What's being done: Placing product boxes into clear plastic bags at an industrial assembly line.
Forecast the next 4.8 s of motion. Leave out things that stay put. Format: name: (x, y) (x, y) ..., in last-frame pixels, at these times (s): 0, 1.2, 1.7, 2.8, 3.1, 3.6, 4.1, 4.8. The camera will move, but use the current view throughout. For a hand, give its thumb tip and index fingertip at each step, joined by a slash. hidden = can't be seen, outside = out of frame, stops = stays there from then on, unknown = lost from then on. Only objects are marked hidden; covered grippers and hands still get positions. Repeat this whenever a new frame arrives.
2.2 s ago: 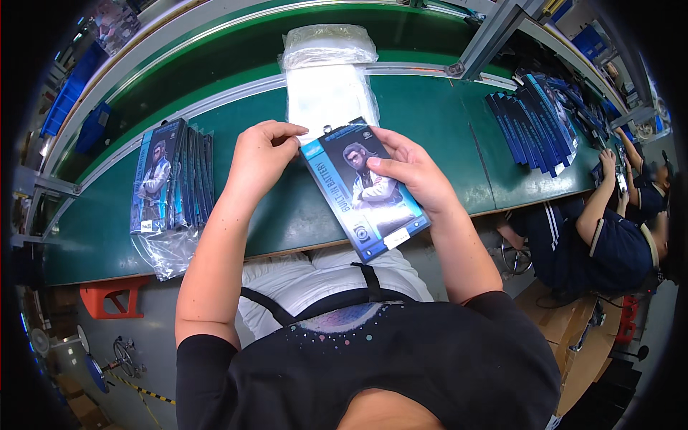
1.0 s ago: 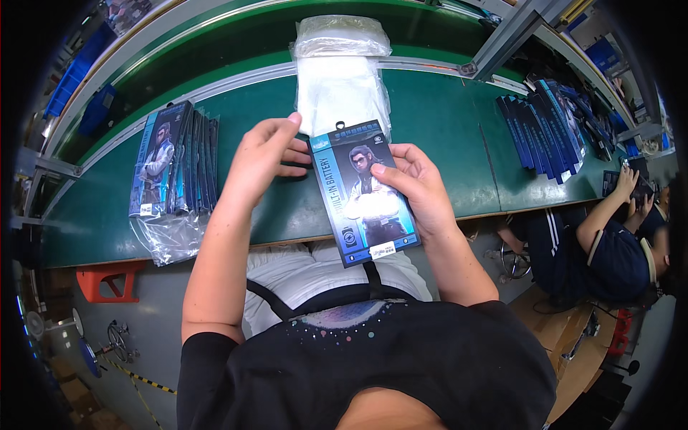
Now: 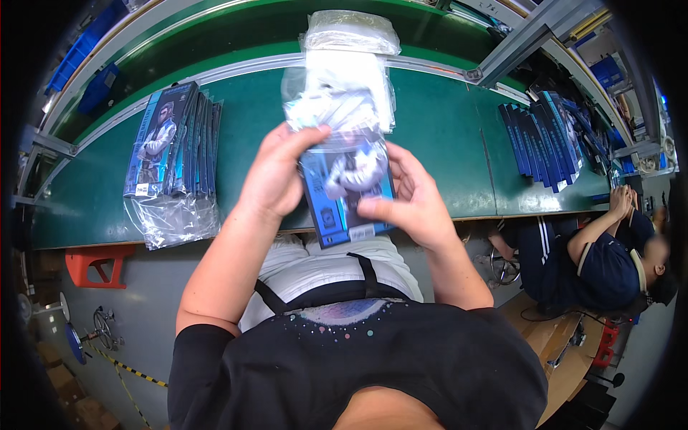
blue product box: (344, 172) (316, 66) (316, 69) (124, 115) (148, 128) (141, 139) stops
blue product box: hidden hidden hidden hidden hidden (557, 129) (470, 103) (482, 85)
stack of blue product boxes: (542, 140) (542, 140) (542, 140) (542, 140) (542, 140) (534, 143) (471, 131) (470, 112)
clear plastic bag: (335, 124) (315, 102) (316, 106) (126, 114) (146, 139) (141, 154) stops
left hand: (319, 125)/(331, 117) (270, 108)/(302, 92) (269, 107)/(303, 88) (131, 169)/(111, 128) (156, 159)/(143, 131) (328, 137)/(335, 96) (483, 86)/(460, 103) (319, 130)/(332, 120)
right hand: (365, 210)/(380, 142) (381, 160)/(362, 158) (345, 193)/(345, 189) (511, 132)/(504, 131) (605, 170)/(599, 171) (586, 150)/(564, 146) (521, 129)/(508, 128) (478, 88)/(510, 72)

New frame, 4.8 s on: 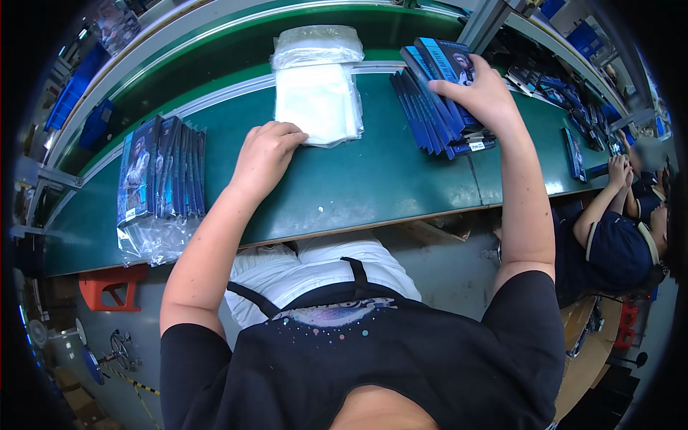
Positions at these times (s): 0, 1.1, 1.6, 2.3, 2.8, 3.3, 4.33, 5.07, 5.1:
blue product box: (457, 77) (353, 190) (341, 188) (305, 120) (311, 159) (138, 164) (159, 153) (143, 155) (143, 155)
clear plastic bag: (316, 105) (313, 103) (312, 110) (297, 128) (301, 174) (140, 178) (163, 171) (144, 169) (144, 169)
left hand: (293, 146)/(303, 135) (287, 136)/(292, 133) (286, 152)/(297, 138) (292, 166)/(320, 162) (260, 197)/(273, 175) (163, 188)/(132, 165) (132, 152)/(151, 150) (249, 213)/(251, 191) (273, 191)/(279, 169)
right hand: (436, 80)/(473, 57) (350, 158)/(342, 139) (344, 163)/(351, 144) (330, 195)/(340, 118) (277, 255)/(251, 220) (306, 198)/(296, 179) (167, 128)/(179, 146) (426, 70)/(468, 43) (429, 83)/(472, 53)

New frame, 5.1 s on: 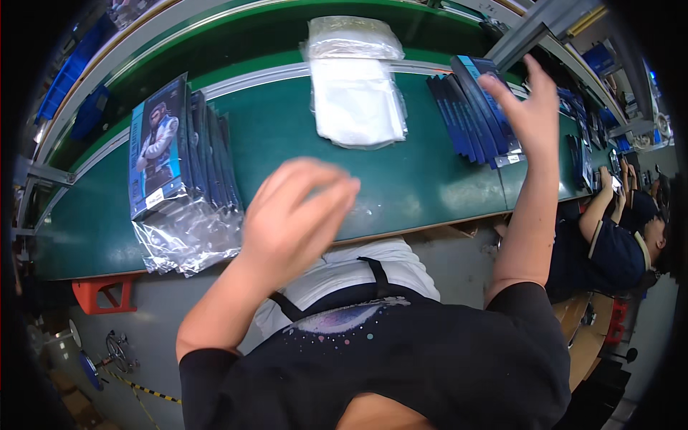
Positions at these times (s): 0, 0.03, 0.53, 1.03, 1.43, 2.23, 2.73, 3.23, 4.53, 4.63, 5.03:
blue product box: (486, 97) (486, 97) (498, 138) (366, 186) (391, 184) (372, 188) (381, 106) (381, 149) (150, 141) stops
blue product box: hidden hidden hidden (501, 110) (501, 110) (501, 110) (501, 110) (501, 110) (485, 100) (486, 91) (470, 150)
clear plastic bag: (357, 104) (357, 104) (367, 101) (363, 93) (364, 95) (357, 139) (390, 120) (376, 159) (151, 160) stops
left hand: (314, 218)/(326, 195) (333, 193)/(346, 170) (334, 134)/(345, 122) (333, 132)/(337, 122) (326, 131)/(330, 125) (349, 133)/(353, 129) (400, 181)/(416, 170) (321, 186)/(337, 172) (339, 154)/(347, 145) (338, 148)/(349, 140) (343, 136)/(351, 127)
right hand: (484, 85)/(516, 63) (480, 95)/(515, 71) (524, 114)/(458, 105) (391, 155)/(366, 135) (404, 158)/(388, 132) (394, 169)/(394, 169) (434, 157)/(436, 120) (360, 218)/(348, 179) (467, 109)/(503, 88) (474, 108)/(507, 85) (483, 137)/(433, 128)

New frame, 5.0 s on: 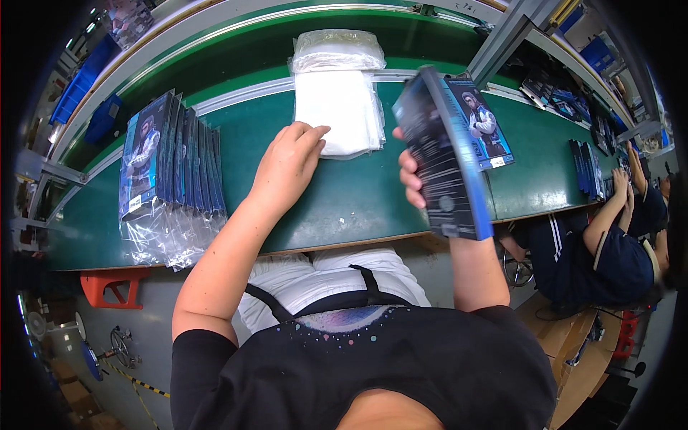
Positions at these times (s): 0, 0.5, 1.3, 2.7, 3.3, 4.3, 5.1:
blue product box: (443, 154) (363, 196) (358, 191) (307, 204) (142, 138) (138, 148) (138, 148)
blue product box: (480, 121) (480, 121) (480, 121) (480, 121) (480, 121) (422, 170) (368, 204)
clear plastic bag: (338, 113) (337, 105) (340, 122) (294, 213) (142, 154) (137, 165) (137, 165)
left hand: (317, 147)/(325, 137) (310, 142)/(312, 138) (307, 158)/(304, 147) (250, 224)/(275, 171) (155, 164)/(144, 133) (320, 143)/(326, 130) (322, 157)/(331, 137)
right hand: (453, 138)/(400, 134) (370, 170)/(352, 144) (369, 169)/(381, 172) (372, 142)/(368, 137) (394, 141)/(385, 148) (429, 136)/(392, 137) (381, 176)/(355, 154)

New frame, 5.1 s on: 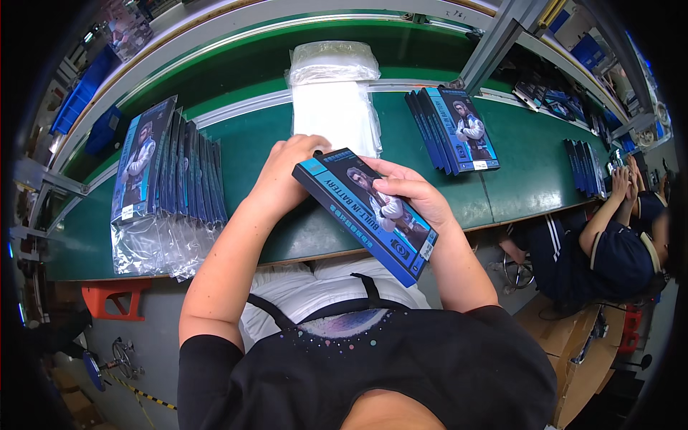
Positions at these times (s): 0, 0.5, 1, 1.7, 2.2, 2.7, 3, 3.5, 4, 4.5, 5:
blue product box: (368, 213) (356, 203) (364, 201) (365, 205) (364, 195) (341, 205) (320, 158) (367, 159) (306, 130) (317, 137) (306, 142)
clear plastic bag: (334, 119) (336, 116) (333, 115) (331, 119) (332, 117) (321, 165) (313, 152) (379, 178) (330, 149) (324, 152) (307, 156)
left hand: (322, 168)/(330, 148) (317, 152)/(322, 143) (301, 150)/(307, 144) (303, 150)/(305, 146) (311, 168)/(322, 148) (313, 153)/(323, 146) (314, 159)/(331, 149) (314, 159)/(358, 176) (290, 138)/(302, 129) (312, 161)/(311, 141) (339, 198)/(264, 121)
right hand: (379, 185)/(354, 164) (368, 171)/(348, 154) (367, 181)/(363, 145) (368, 179)/(356, 150) (371, 172)/(374, 155) (355, 194)/(356, 192) (357, 216)/(367, 123) (427, 155)/(427, 151) (373, 189)/(385, 147) (406, 177)/(417, 132) (320, 235)/(317, 209)

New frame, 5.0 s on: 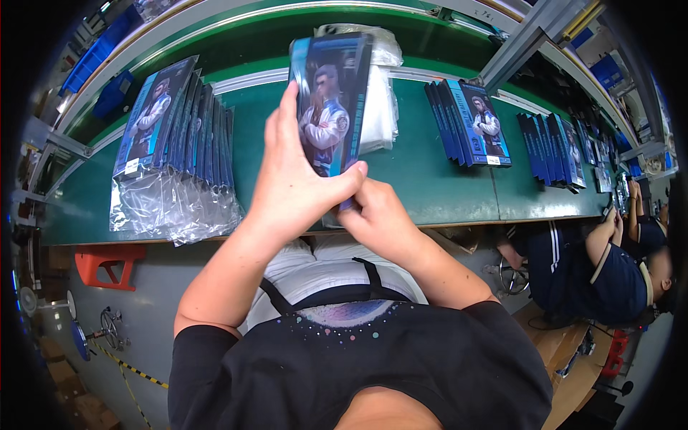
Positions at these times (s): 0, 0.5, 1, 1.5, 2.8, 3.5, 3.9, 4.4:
blue product box: (328, 113) (150, 106) (147, 112) stops
blue product box: (484, 123) (484, 123) (474, 114) (454, 162) (375, 178) (339, 122) (405, 200) (335, 168)
clear plastic bag: (328, 127) (147, 122) (144, 130) stops
clear plastic bag: (376, 107) (376, 107) (376, 107) (359, 103) (358, 104) (336, 115) (405, 205) (321, 178)
left hand: (356, 171)/(289, 86) (164, 122)/(128, 102) (327, 159)/(341, 140) (335, 139)/(341, 131) (324, 146)/(339, 133) (325, 127)/(340, 123) (344, 151)/(389, 177) (268, 203)/(295, 153)
right hand: (329, 209)/(330, 182) (370, 187)/(363, 154) (452, 116)/(494, 102) (461, 138)/(429, 130) (388, 147)/(390, 144) (362, 195)/(387, 105) (419, 196)/(417, 191) (403, 141)/(399, 131)

